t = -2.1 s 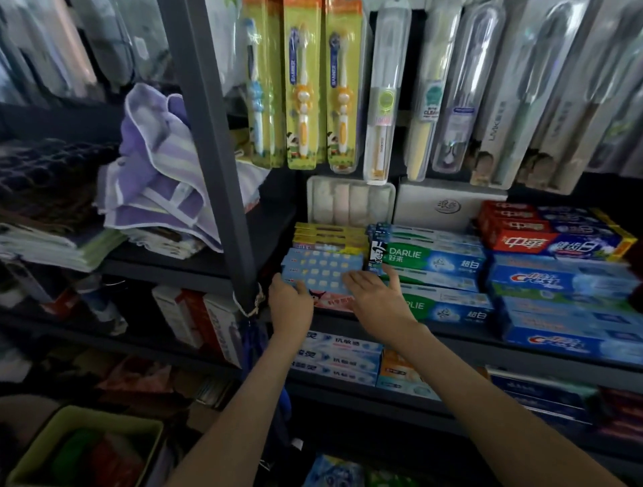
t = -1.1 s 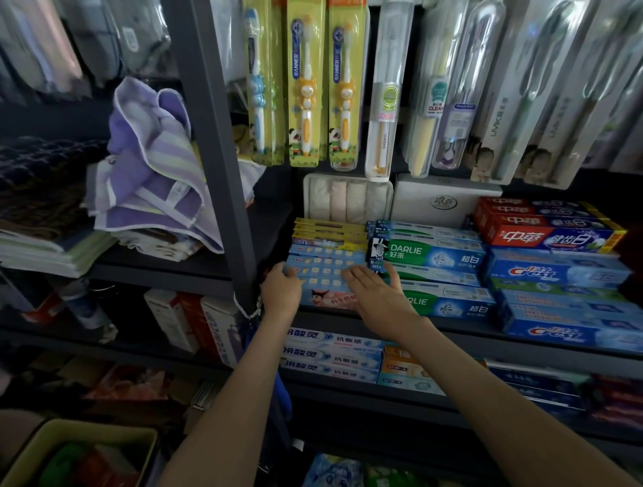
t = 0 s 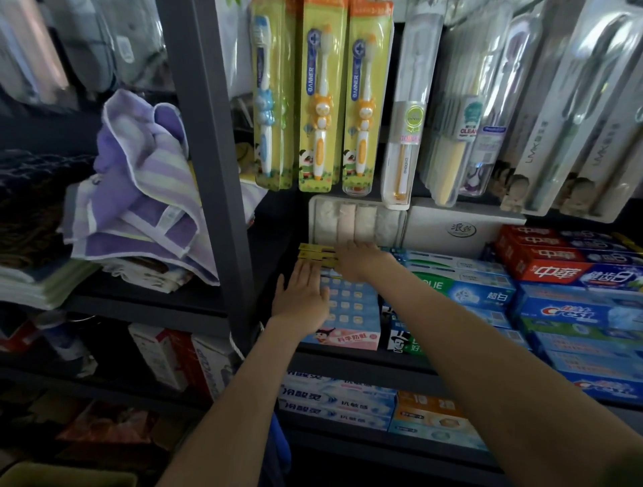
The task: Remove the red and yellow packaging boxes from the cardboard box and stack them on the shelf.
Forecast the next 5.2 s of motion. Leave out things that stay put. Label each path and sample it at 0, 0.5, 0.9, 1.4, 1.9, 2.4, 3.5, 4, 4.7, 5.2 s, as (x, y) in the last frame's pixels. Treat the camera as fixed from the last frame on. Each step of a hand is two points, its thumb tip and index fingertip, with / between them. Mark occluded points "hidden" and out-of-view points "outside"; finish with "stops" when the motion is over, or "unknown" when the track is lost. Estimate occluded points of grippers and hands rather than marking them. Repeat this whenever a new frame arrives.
left hand: (323, 281)/(315, 257) (320, 282)/(311, 256) (354, 272)/(358, 251) (359, 270)/(362, 255) (350, 269)/(358, 255) (345, 287)/(342, 267) (346, 301)/(336, 278) (345, 299)/(338, 280) (352, 301)/(343, 279) (350, 301)/(342, 279)
right hand: (343, 263)/(341, 247) (343, 273)/(347, 261) (388, 259)/(384, 243) (388, 263)/(391, 243) (391, 277)/(393, 242) (395, 295)/(389, 279) (376, 297)/(368, 283) (414, 309)/(401, 278) (366, 332)/(375, 299) (355, 331)/(366, 297)

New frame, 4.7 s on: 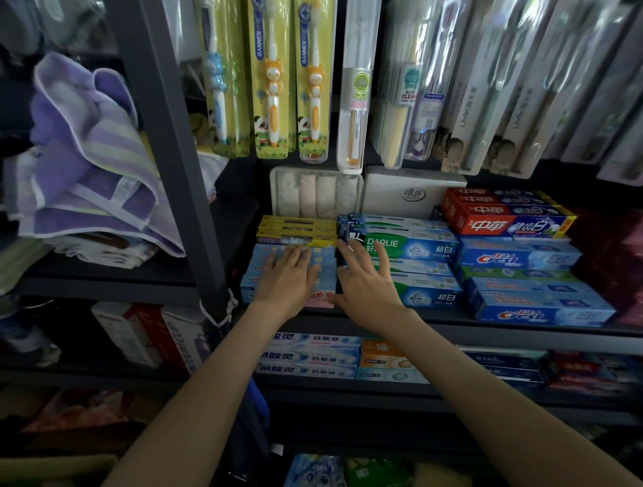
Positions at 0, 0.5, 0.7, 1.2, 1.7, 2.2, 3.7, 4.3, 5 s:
left hand: (315, 263)/(307, 245) (314, 263)/(305, 245) (315, 263)/(306, 244) (347, 249)/(363, 230) (360, 217)/(361, 231) (349, 211)/(354, 222) (398, 288)/(386, 226) (392, 286)/(385, 228) (402, 242)/(383, 213)
right hand: (329, 289)/(336, 260) (319, 289)/(329, 259) (321, 289)/(331, 260) (452, 247)/(461, 232) (441, 245)/(437, 242) (428, 245)/(455, 230) (432, 269)/(438, 257) (437, 271)/(442, 256) (426, 238)/(434, 221)

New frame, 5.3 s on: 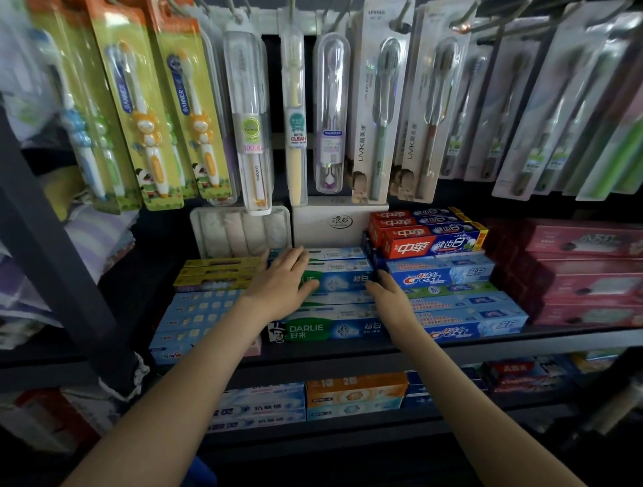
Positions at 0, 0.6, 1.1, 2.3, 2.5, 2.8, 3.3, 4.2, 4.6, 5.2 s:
left hand: (319, 277)/(308, 247) (321, 293)/(312, 252) (318, 293)/(310, 252) (295, 353)/(299, 326) (288, 349)/(296, 324) (299, 335)/(303, 299) (365, 327)/(355, 294) (432, 314)/(416, 300) (424, 312)/(415, 294) (411, 297)/(401, 271)
right hand: (368, 279)/(377, 266) (357, 292)/(364, 281) (355, 294)/(359, 279) (340, 320)/(346, 292) (340, 319)/(345, 292) (341, 318)/(345, 292) (400, 310)/(410, 279) (487, 298)/(495, 280) (489, 301)/(485, 285) (480, 279)/(490, 257)

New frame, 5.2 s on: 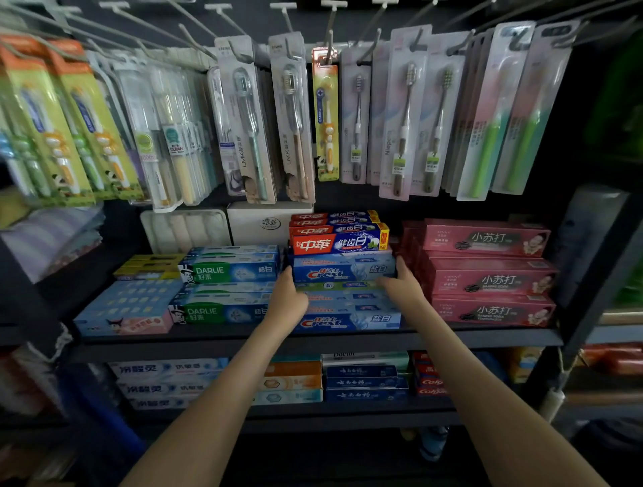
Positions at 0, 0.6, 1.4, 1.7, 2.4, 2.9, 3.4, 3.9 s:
left hand: (301, 288)/(299, 265) (305, 287)/(308, 270) (308, 287)/(309, 269) (309, 281)/(310, 265) (311, 243)/(315, 228) (303, 234)/(306, 226) (306, 229)/(305, 219) (331, 226)/(321, 208)
right hand: (376, 275)/(397, 256) (381, 280)/(392, 255) (388, 269)/(389, 254) (382, 261)/(391, 248) (375, 232)/(378, 223) (372, 225)/(375, 221) (375, 216)/(361, 232) (333, 235)/(350, 208)

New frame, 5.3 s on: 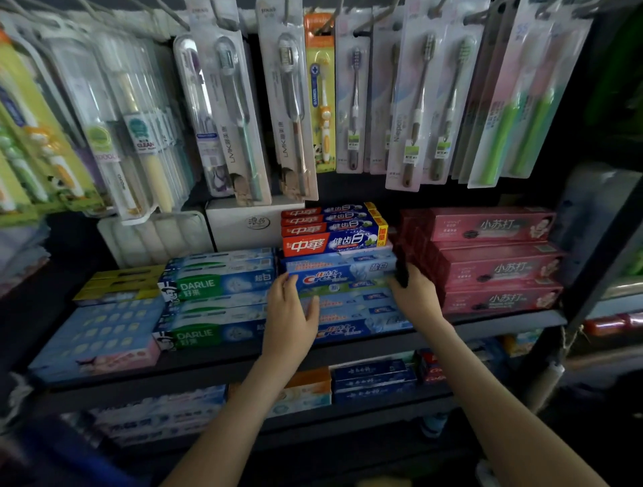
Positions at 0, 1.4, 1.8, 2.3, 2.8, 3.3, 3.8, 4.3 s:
left hand: (316, 294)/(294, 272) (327, 324)/(305, 301) (347, 315)/(328, 279) (347, 317)/(327, 282) (317, 287)/(307, 275) (346, 291)/(303, 263) (458, 292)/(431, 270) (464, 297)/(447, 279)
right hand: (391, 277)/(405, 262) (388, 295)/(406, 278) (383, 292)/(398, 270) (383, 292)/(393, 272) (390, 290)/(391, 263) (441, 277)/(438, 245) (542, 261)/(561, 260) (536, 253)/(533, 256)

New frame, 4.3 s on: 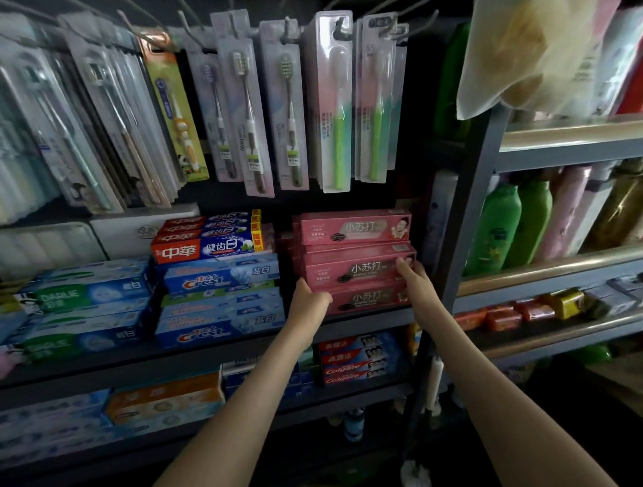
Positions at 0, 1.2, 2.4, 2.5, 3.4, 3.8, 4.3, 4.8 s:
left hand: (327, 297)/(318, 281) (311, 274)/(280, 242) (324, 262)/(309, 243) (321, 263)/(301, 241) (317, 268)/(290, 245) (278, 274)/(277, 265) (172, 310)/(173, 314) (216, 398)/(224, 382)
right hand: (396, 253)/(409, 257) (384, 221)/(386, 208) (388, 222)/(385, 224) (391, 224)/(385, 227) (389, 233)/(389, 228) (355, 248)/(362, 219) (188, 305)/(192, 280) (220, 415)/(224, 382)

